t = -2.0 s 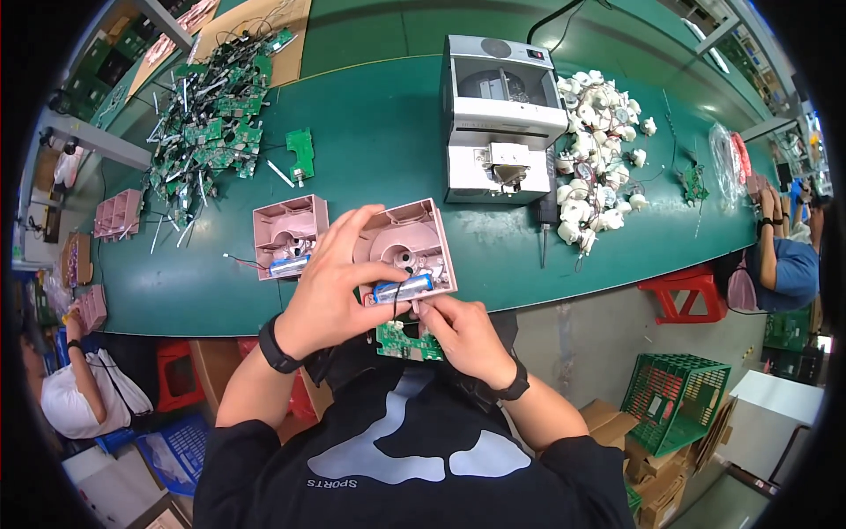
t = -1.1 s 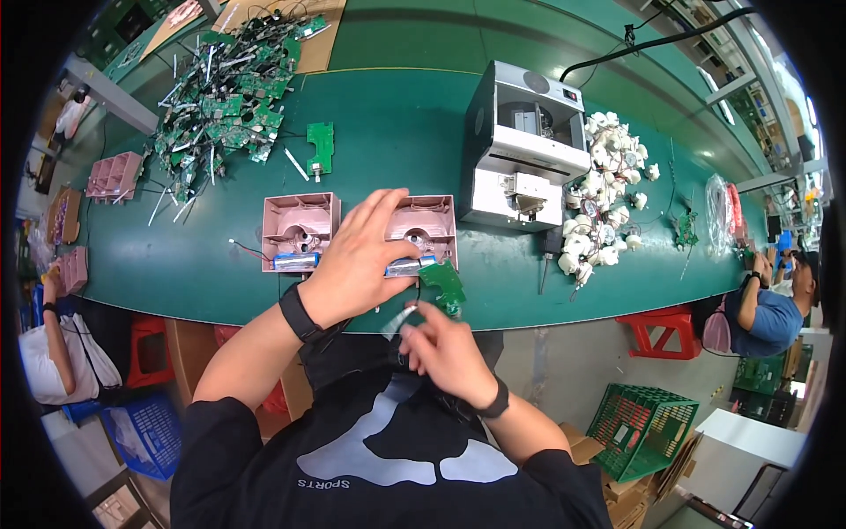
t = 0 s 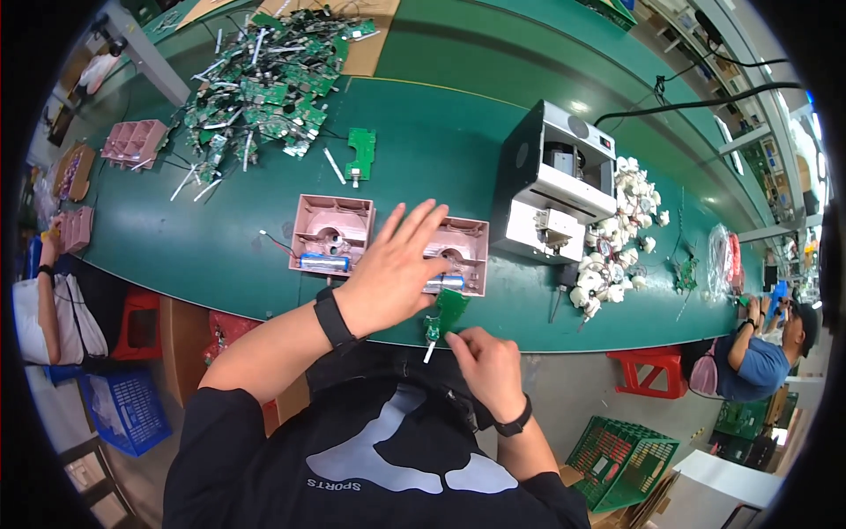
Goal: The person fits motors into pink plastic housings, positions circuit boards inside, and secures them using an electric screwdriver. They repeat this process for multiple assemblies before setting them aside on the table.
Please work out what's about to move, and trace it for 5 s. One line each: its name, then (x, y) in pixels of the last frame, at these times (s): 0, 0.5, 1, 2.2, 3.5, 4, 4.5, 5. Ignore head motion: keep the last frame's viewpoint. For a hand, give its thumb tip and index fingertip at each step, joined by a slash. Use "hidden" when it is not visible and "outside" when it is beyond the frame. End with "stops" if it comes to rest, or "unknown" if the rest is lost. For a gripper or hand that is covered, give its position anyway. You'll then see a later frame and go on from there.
pink plastic housing with battery: (332, 234) (332, 234) (332, 234) (337, 236) (335, 266) (339, 272) (353, 284) (326, 252)
green circuit board: (360, 153) (365, 151) (293, 18) (430, 423) (419, 435) (411, 405) (371, 383) (343, 315)
left hand: (428, 294)/(442, 268) (365, 149)/(367, 125) (274, 43)/(268, 37) (316, 281)/(310, 184) (306, 302)/(295, 209) (317, 313)/(294, 216) (353, 347)/(287, 220) (326, 306)/(285, 225)
right hand: (454, 338)/(463, 342) (445, 362)/(455, 358) (441, 375)/(446, 363) (420, 413)/(411, 386) (411, 422)/(399, 397) (410, 403)/(396, 371) (388, 383)/(377, 352) (357, 372)/(358, 338)

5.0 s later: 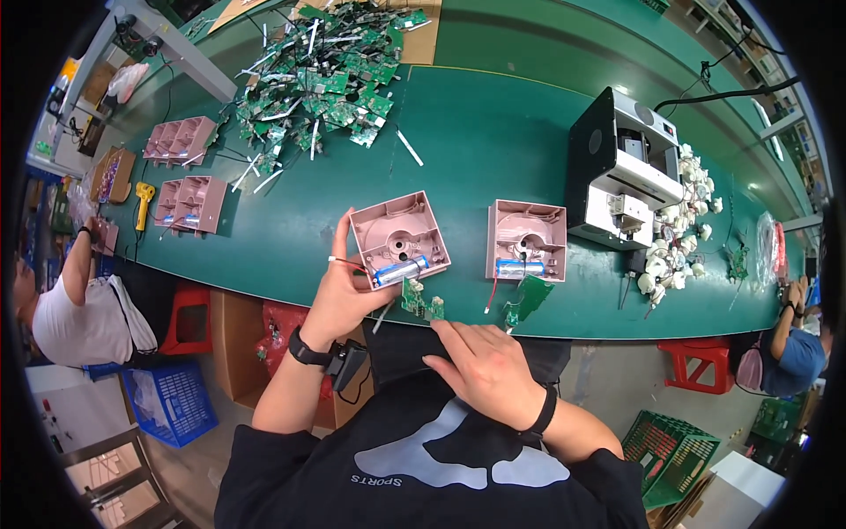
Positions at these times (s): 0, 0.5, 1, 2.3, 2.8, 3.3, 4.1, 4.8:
pink plastic housing with battery: (399, 239) (400, 228) (404, 224) (399, 240) (448, 233) (450, 233) (449, 227) (458, 229)
green circuit board: (422, 303) (424, 289) (424, 289) (391, 339) (460, 296) (467, 290) stops
left hand: (400, 295)/(353, 214) (369, 270)/(364, 209) (392, 266)/(415, 244) (370, 297)/(389, 273) (430, 275)/(450, 258) (430, 281)/(446, 244) (414, 266)/(437, 246) (391, 273)/(411, 229)
right hand: (434, 360)/(438, 325) (423, 370)/(437, 356) (426, 376)/(438, 360) (413, 332)/(407, 311) (452, 322)/(438, 327) (490, 380)/(485, 370) (691, 277)/(699, 272) (719, 249)/(718, 241)

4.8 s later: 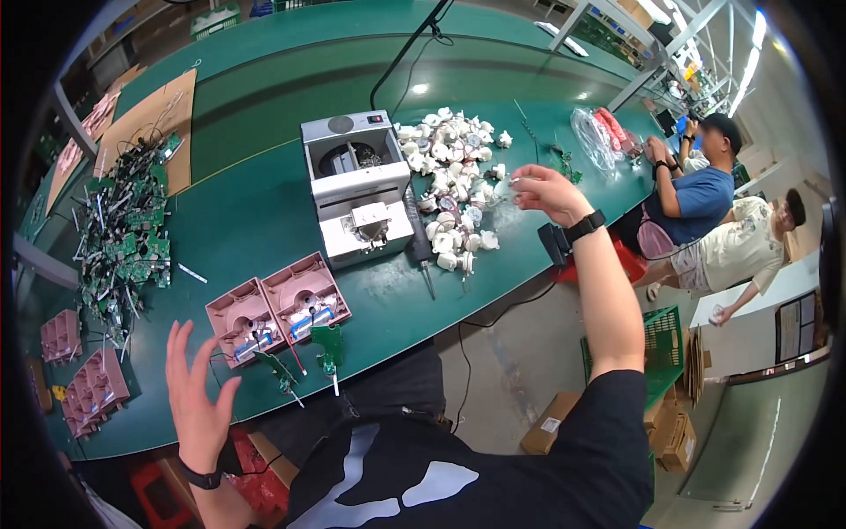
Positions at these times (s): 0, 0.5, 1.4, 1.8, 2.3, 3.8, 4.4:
small motor with white mount: (504, 190) (385, 264) (339, 386) (321, 307) (309, 308) (301, 306) (301, 306)
small motor with white mount: (512, 197) (384, 308) (331, 409) hidden hidden (263, 390) (268, 396)
left hand: (225, 383)/(213, 344) (333, 325)/(380, 320) (327, 363)/(355, 354) (360, 398)/(344, 369) (361, 403)/(347, 375) (277, 396)/(283, 365) (279, 395)/(279, 368)
right hand: (521, 179)/(518, 172) (400, 316)/(392, 287) (344, 396)/(326, 372) (339, 309)/(326, 285) (323, 310)/(309, 299) (312, 433)/(313, 423) (323, 403)/(308, 392)

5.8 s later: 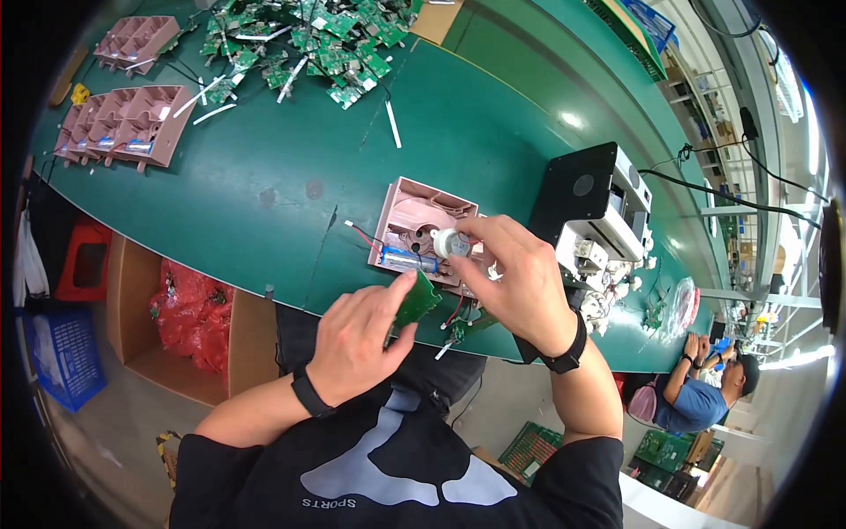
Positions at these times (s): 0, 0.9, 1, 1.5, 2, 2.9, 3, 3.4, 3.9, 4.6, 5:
small motor with white mount: (451, 243) (417, 240) (418, 242) (427, 242) stops
black electric screwdriver: hidden hidden hidden hidden (570, 288) (684, 312) (687, 332) (637, 308) (605, 302) (704, 319) (679, 303)
left hand: (407, 325)/(413, 269) (389, 328)/(391, 276) (389, 329)/(392, 276) (357, 257)/(339, 188) (406, 233)/(415, 173) (416, 238)/(414, 182) (415, 238)/(414, 182) (404, 229)/(402, 173) (407, 230)/(406, 173) (405, 231)/(412, 175) (407, 236)/(416, 180)
right hand: (461, 259)/(464, 228) (440, 274)/(428, 238) (442, 278)/(424, 242) (582, 293)/(596, 258) (607, 253)/(610, 243) (702, 323)/(712, 299) (705, 339)/(716, 314) (635, 325)/(652, 303) (587, 314)/(617, 285) (725, 299)/(725, 287) (699, 281)/(695, 267)

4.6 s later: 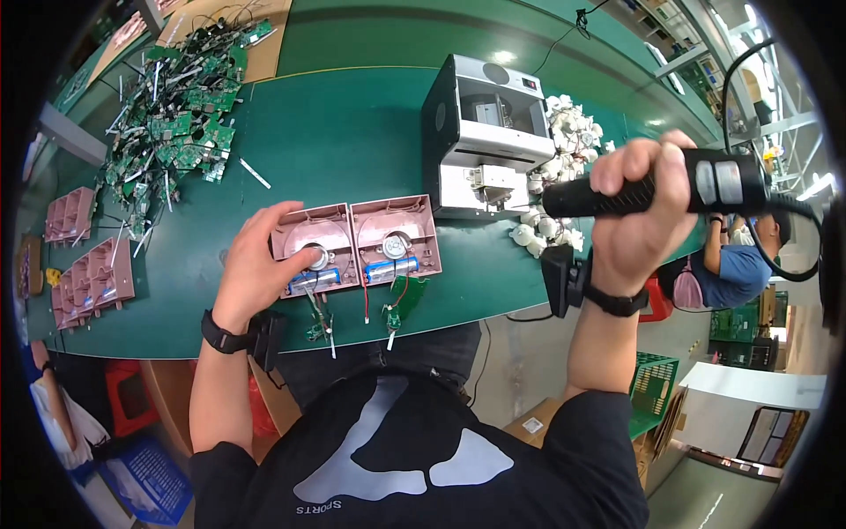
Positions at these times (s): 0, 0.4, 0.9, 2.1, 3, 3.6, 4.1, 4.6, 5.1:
black electric screwdriver: (654, 189) (604, 185) (516, 196) (619, 178) (438, 206) (534, 215) (582, 186) (361, 186) (349, 175)
left hand: (309, 253)/(294, 203) (313, 256)/(298, 206) (318, 253)/(302, 206) (313, 254)/(298, 204) (318, 251)/(300, 203) (315, 254)/(298, 206) (314, 253)/(289, 205) (326, 249)/(305, 204) (327, 245)/(307, 199)
right hand: (669, 149)/(664, 133) (614, 145)/(604, 130) (483, 178)/(490, 148) (627, 139)/(615, 124) (387, 196)/(401, 159) (510, 185)/(509, 150) (591, 138)/(574, 129) (301, 189)/(311, 156) (284, 209)/(296, 173)

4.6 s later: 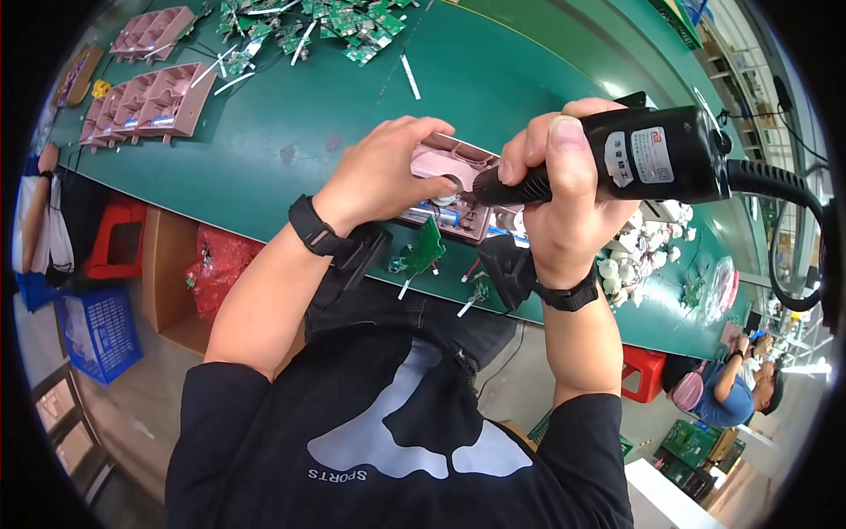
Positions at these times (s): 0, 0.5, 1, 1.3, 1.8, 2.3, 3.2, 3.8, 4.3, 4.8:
pink plastic housing with battery: (509, 225) (509, 225) (509, 225) (509, 225) hidden hidden (550, 218) (571, 31) (670, 38) (670, 38)
pink plastic housing with battery: (447, 186) (468, 175) (482, 180) (472, 174) (401, 154) (397, 144) (501, 188) outside (624, 1) (624, 1)
green circuit board: (480, 287) (480, 287) (480, 287) (480, 287) (480, 287) (480, 287) (508, 270) (561, 50) (669, 50) (669, 50)
small motor with white mount: (522, 219) (522, 219) (522, 219) (522, 219) hidden hidden (515, 214) (536, 29) hidden hidden
black electric screwdriver: (605, 159) (589, 140) (726, 254) (719, 258) (549, 124) (532, 132) (653, 320) (636, 335) (638, 299) (636, 238)
left hand: (447, 185)/(447, 131) (450, 182)/(451, 128) (431, 191)/(424, 110) (436, 200)/(431, 112) (445, 200)/(434, 112) (447, 202)/(432, 111) (464, 243)/(481, 227) (512, 24)/(509, 23) (509, 108)/(530, 71) (333, 206)/(329, 173)
right hand: (552, 122)/(562, 99) (504, 125)/(531, 101) (747, 232)/(742, 219) (760, 245)/(746, 212) (486, 103)/(505, 69) (455, 118)/(480, 87) (655, 299)/(666, 290) (625, 313)/(645, 308) (626, 279)/(644, 274) (626, 239)/(651, 230)

